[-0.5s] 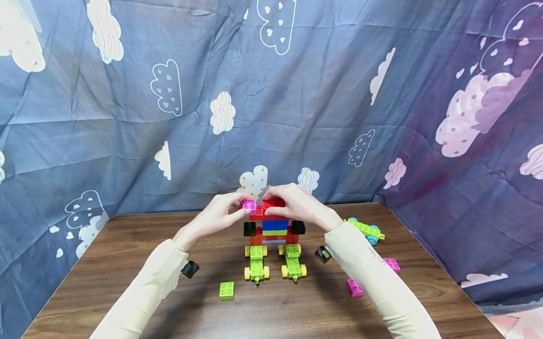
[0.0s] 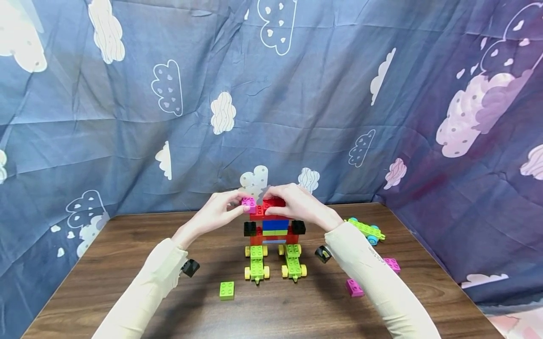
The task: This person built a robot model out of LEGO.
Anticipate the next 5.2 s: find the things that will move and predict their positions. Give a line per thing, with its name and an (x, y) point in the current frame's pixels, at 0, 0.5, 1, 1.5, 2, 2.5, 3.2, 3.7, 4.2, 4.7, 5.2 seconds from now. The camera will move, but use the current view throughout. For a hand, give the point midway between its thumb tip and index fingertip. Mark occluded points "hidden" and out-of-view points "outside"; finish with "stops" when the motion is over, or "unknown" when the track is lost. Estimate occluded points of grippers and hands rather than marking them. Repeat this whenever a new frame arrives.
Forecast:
pink square LEGO brick: (354, 288) (354, 288) (354, 288) (354, 288) (354, 288) (354, 288) (354, 288) (354, 288) (349, 287) (339, 282) (336, 258)
right hand: (273, 209) (273, 209) (273, 209) (272, 209) (275, 208) (298, 205) (326, 228) (350, 269) (353, 283) (347, 283) (344, 260)

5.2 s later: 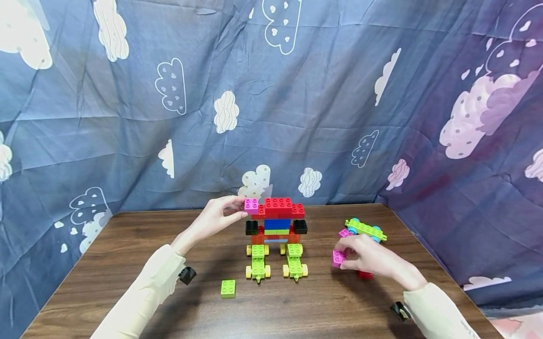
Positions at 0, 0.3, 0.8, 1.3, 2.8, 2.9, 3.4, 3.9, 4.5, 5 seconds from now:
pink square LEGO brick: (339, 258) (335, 232) (313, 205) (287, 194) (246, 198) stops
left hand: (255, 209) (255, 208) (255, 208) (255, 208) (251, 199) stops
right hand: (346, 261) (342, 234) (321, 208) (296, 197) (257, 201) (257, 201) (262, 202) (263, 207) stops

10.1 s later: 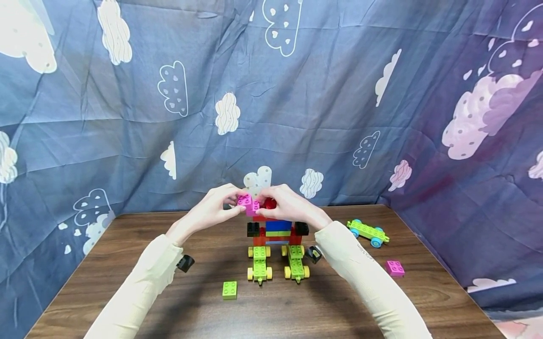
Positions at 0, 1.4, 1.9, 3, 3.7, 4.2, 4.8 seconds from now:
right hand: (265, 210) (265, 210) (265, 210) (264, 210) (265, 208) (293, 202) (293, 206)

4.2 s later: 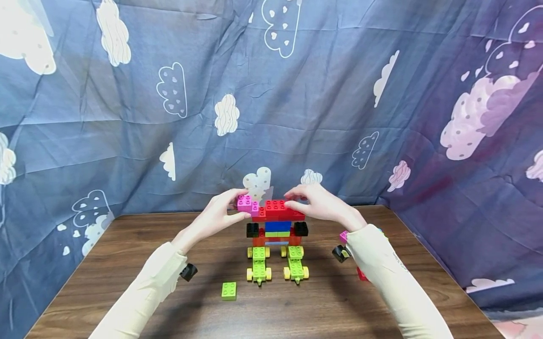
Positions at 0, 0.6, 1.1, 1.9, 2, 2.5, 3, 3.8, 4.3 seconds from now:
right hand: (293, 203) (293, 207) (294, 208) (290, 207) (287, 207) (284, 207) (283, 208) (290, 206) (337, 210)

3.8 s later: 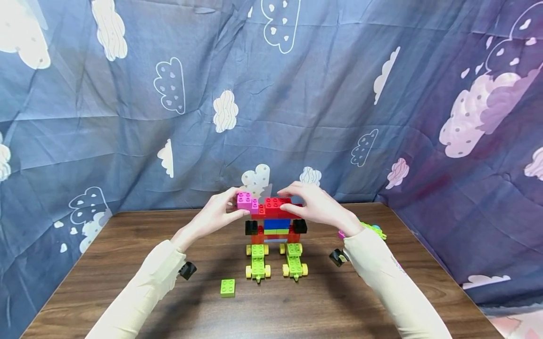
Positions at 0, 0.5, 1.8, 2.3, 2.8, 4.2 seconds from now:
pink square LEGO brick: (341, 234) (341, 234) (342, 245) (342, 246) (334, 229) (307, 203)
right hand: (289, 204) (336, 207) (352, 241) (350, 247) (343, 231) (313, 205)

